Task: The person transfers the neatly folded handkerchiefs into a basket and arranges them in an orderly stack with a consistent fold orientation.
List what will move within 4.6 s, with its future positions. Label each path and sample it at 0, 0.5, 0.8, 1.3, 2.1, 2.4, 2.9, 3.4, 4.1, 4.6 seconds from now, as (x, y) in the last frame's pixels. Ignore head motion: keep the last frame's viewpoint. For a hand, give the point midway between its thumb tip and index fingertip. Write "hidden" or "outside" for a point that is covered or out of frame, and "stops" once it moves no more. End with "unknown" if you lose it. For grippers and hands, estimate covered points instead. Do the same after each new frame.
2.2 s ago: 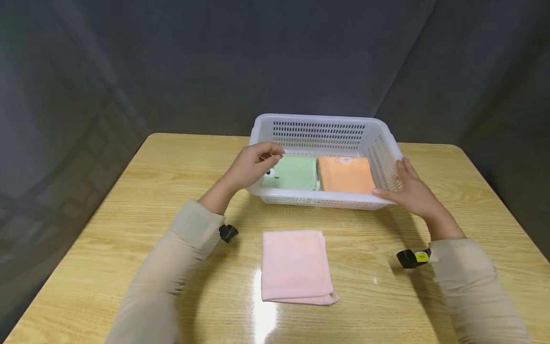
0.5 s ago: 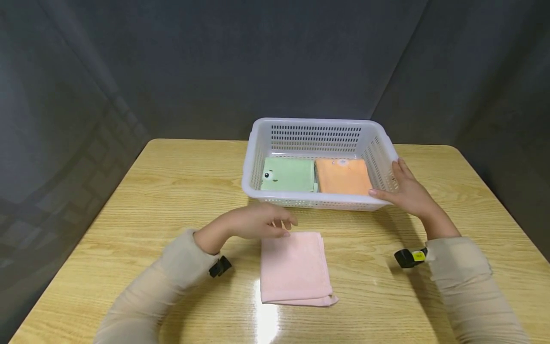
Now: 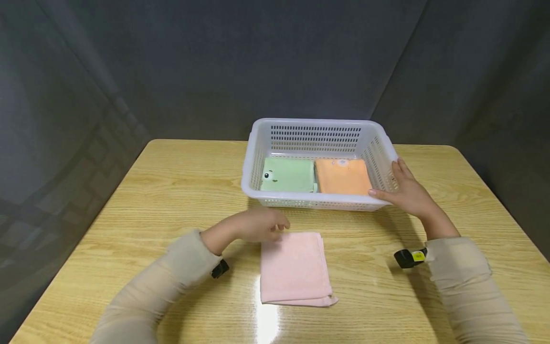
folded pink handkerchief: (295, 268) (295, 268) (295, 268) (295, 268) (294, 267) (294, 268) (296, 268) (299, 261) (300, 248) (300, 241)
left hand: (288, 235) (287, 238) (286, 241) (285, 242) (284, 241) (286, 242) (292, 241) (296, 235) (297, 228) (297, 220)

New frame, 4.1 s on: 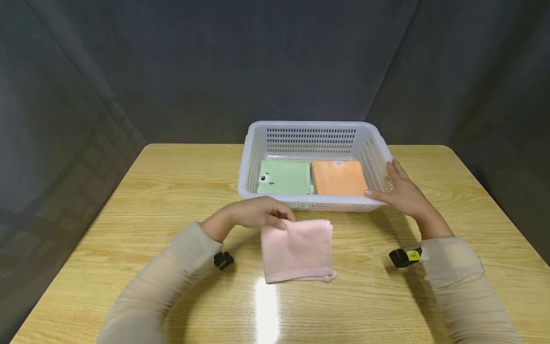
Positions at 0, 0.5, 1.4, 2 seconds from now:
folded pink handkerchief: (297, 250) (297, 243) (296, 225) (287, 209)
left hand: (294, 230) (294, 223) (290, 203) (279, 189)

